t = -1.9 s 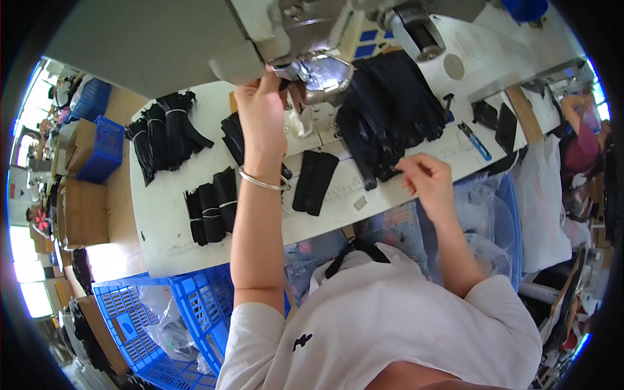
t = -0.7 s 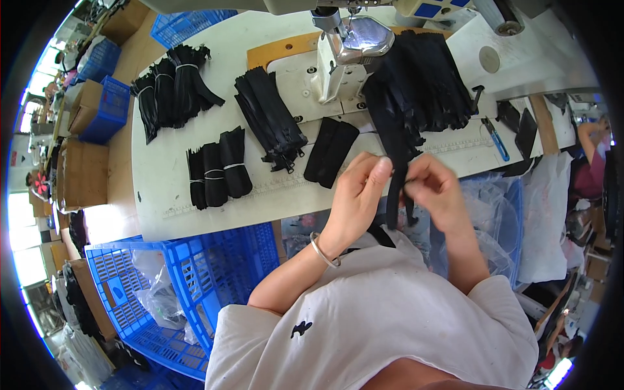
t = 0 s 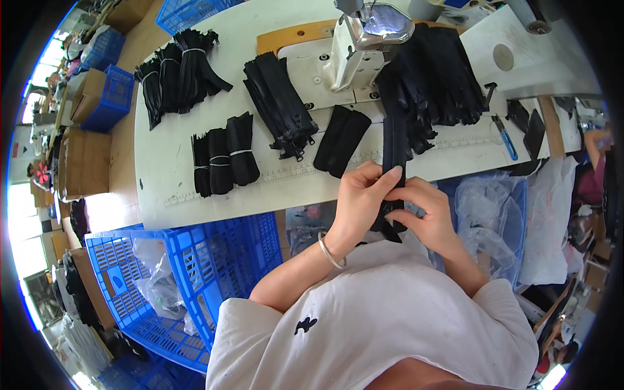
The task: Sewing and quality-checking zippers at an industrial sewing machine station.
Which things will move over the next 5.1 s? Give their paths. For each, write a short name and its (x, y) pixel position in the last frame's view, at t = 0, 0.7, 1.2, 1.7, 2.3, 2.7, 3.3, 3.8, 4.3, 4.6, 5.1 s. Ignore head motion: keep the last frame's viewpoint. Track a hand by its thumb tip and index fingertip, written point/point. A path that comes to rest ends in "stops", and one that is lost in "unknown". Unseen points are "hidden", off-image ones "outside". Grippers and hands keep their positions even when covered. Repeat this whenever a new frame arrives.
black zipper: (394, 156) (376, 141) (385, 150) (348, 134) (339, 122) (343, 95) (361, 76) (366, 73) (359, 50) (351, 39) (304, 35)
black fabric strip: (331, 137) (333, 132) (335, 142) (339, 136) (332, 124) (335, 97) hidden hidden hidden hidden hidden
left hand: (395, 167)/(392, 187) (346, 167)/(334, 152) (338, 156)/(339, 158) (345, 156)/(356, 158) (359, 151)/(359, 164) (358, 115)/(358, 132) (362, 63)/(361, 74) (363, 48)/(359, 65) (353, 59)/(352, 89) (338, 21)/(346, 37) (325, 6)/(332, 13)
right hand: (391, 209)/(392, 197) (402, 183)/(395, 174) (411, 179)/(406, 168) (372, 168)/(373, 170) (375, 165)/(375, 166) (381, 162)/(380, 168) (378, 131)/(381, 140) (378, 113)/(379, 126) (375, 87)/(375, 99) (372, 54)/(371, 68) (383, 159)/(379, 170)

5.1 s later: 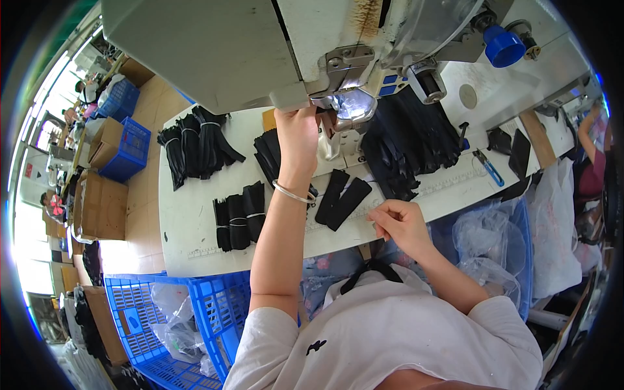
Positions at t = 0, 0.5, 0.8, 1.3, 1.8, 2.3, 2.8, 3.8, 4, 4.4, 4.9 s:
black zipper: (294, 123) (255, 128) (285, 163) (295, 177) (322, 177) (341, 181) (331, 183) stops
chrome bobbin cover: (355, 104) (355, 104) (355, 104) (355, 104) (393, 106) (388, 114) stops
left hand: (311, 92)/(317, 97) (281, 146)/(285, 175) (315, 179)/(312, 199) (313, 197)/(317, 208) (327, 201)/(330, 213) (352, 201)/(353, 214) (352, 210)/(333, 197) (321, 230)/(322, 225) (318, 231)/(318, 226) (319, 232)/(321, 227) (317, 228)/(319, 224)
right hand: (372, 212)/(370, 222) (366, 211)/(362, 218) (357, 192)/(356, 184) (369, 124)/(384, 97) (417, 118)/(412, 92) (492, 177)/(495, 168) (490, 172)/(494, 165) (383, 113)/(391, 104) (385, 113)/(395, 105) (390, 106)/(361, 97) (385, 108)/(367, 101)

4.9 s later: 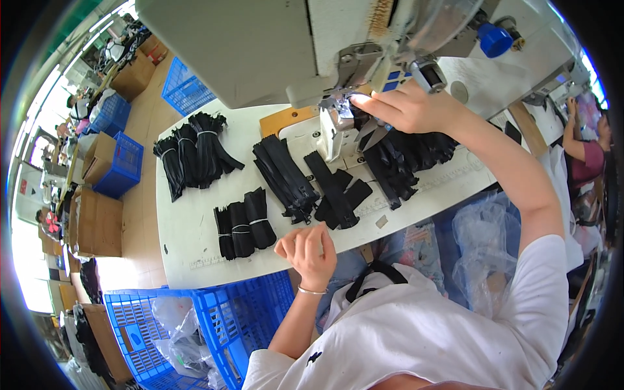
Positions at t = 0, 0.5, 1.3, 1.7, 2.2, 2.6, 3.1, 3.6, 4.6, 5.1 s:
blue-handled thread snips: hidden (422, 194) (580, 142) (577, 124) (597, 134) (579, 96) (549, 96) (559, 94) (563, 97) (530, 71)
silver bobbin: hidden hidden (495, 109) (516, 57) (509, 41) stops
gold bobbin with black thread: (518, 43) (518, 43) hidden hidden (526, 101) (488, 180) (496, 186) (483, 148) (479, 116) (472, 128)
metal bobbin case: (353, 98) (393, 202) (383, 216) stops
left hand: (321, 230)/(323, 225) (386, 216)/(392, 199) (486, 106)/(492, 106) (496, 69)/(501, 67) (515, 107)/(514, 86) (471, 183)/(481, 171) (477, 190)/(481, 176) (463, 152)/(463, 132) (428, 123)/(439, 104) (425, 131)/(436, 112)
right hand: (382, 107)/(365, 101) (409, 194)/(402, 186) (513, 122)/(525, 98) (519, 85)/(528, 58) (534, 93)/(540, 50) (524, 61)/(526, 60) (494, 58)/(506, 61) (498, 72)/(510, 67) (499, 75)/(506, 63) (475, 66)/(493, 63)

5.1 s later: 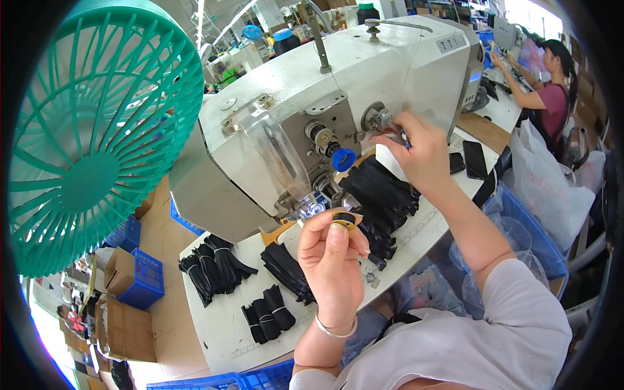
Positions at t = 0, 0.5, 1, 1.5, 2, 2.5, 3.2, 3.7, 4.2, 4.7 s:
blue-handled thread snips: (401, 135) (466, 76) (486, 27) (401, 134) (396, 229) (421, 241) (404, 236) (387, 232) (377, 236) (349, 210)
gold bobbin with black thread: (343, 220) (365, 231) (409, 240) (422, 235) (368, 240) (401, 260) (368, 264) (359, 258) (348, 252) (316, 205)
metal bobbin case: (371, 278) (371, 278) (371, 278) (371, 278) (371, 278) (370, 275) (370, 258) (368, 261) (348, 249) (313, 208)
left hand: (332, 227)/(339, 211) (357, 238)/(356, 218) (404, 244)/(393, 224) (409, 236)/(403, 229) (360, 244)/(362, 242) (371, 276)/(364, 275) (364, 267)/(367, 255) (358, 270)/(359, 258) (344, 255)/(325, 237) (349, 238)/(352, 232)
right hand: (381, 143)/(392, 133) (432, 59)/(429, 49) (463, 0)/(452, 7) (390, 146)/(394, 126) (374, 236)/(374, 231) (402, 254)/(400, 253) (378, 250)/(383, 248) (365, 250)/(372, 250) (357, 252)/(352, 241) (342, 200)/(325, 202)

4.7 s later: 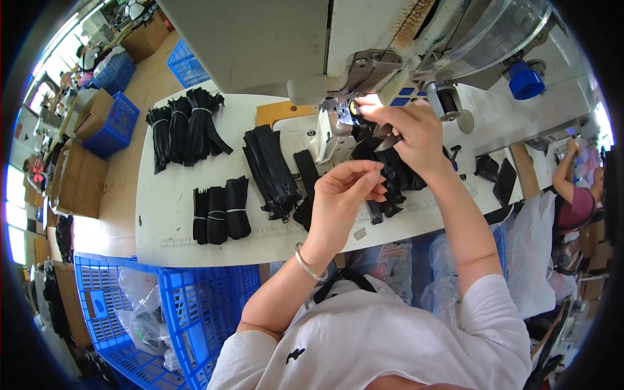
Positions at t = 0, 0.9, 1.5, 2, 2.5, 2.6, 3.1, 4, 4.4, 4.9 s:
blue-handled thread snips: (392, 139) (383, 162) (427, 208) (572, 182) hidden hidden hidden hidden (432, 185) (435, 187)
left hand: (374, 172)/(380, 166) (335, 253)/(341, 251) (337, 102)/(320, 88) (333, 106)/(322, 88) (356, 104)/(346, 101) (342, 104)/(335, 102) (341, 127)/(342, 129) (358, 227)/(350, 224) (386, 238)/(380, 225) (381, 201)/(372, 196)
right hand: (389, 124)/(370, 112) (370, 171)/(377, 154) (405, 199)/(401, 193) (562, 160)/(564, 151) (586, 116)/(577, 114) (583, 107)/(577, 109) (594, 142)/(593, 140) (416, 180)/(414, 157) (407, 177)/(398, 163) (414, 183)/(412, 189)

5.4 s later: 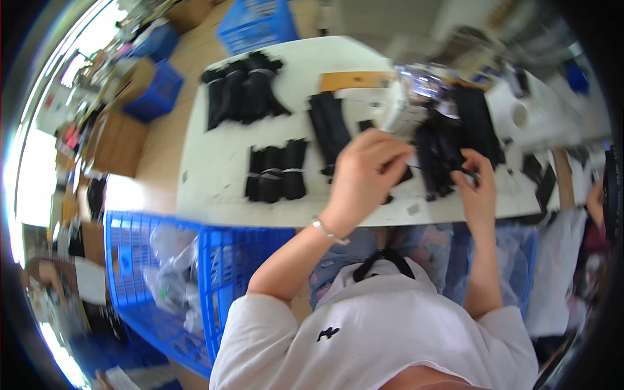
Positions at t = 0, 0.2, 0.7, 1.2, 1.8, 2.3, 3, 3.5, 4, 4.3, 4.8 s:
blue-handled thread snips: (472, 176) (461, 179) (428, 185) (438, 182) (437, 181) (448, 178) (469, 117) (467, 100) (467, 100) (467, 100) (459, 100)
left hand: (405, 162)/(407, 153) (403, 153)/(405, 144) (395, 136)/(401, 128) (412, 84)/(413, 78) (409, 82)/(411, 74) (412, 79)/(412, 72) (421, 99)/(426, 92) (410, 86)/(406, 79) stops
right hand: (455, 179)/(464, 162) (435, 194)/(416, 180) (443, 150)/(428, 157) (450, 162)/(433, 168) (449, 162)/(432, 167) (446, 157)/(438, 147) (436, 96)/(443, 89) (438, 83)/(440, 80) (438, 84)/(439, 79) (439, 84)/(440, 80) (430, 87)/(432, 76)

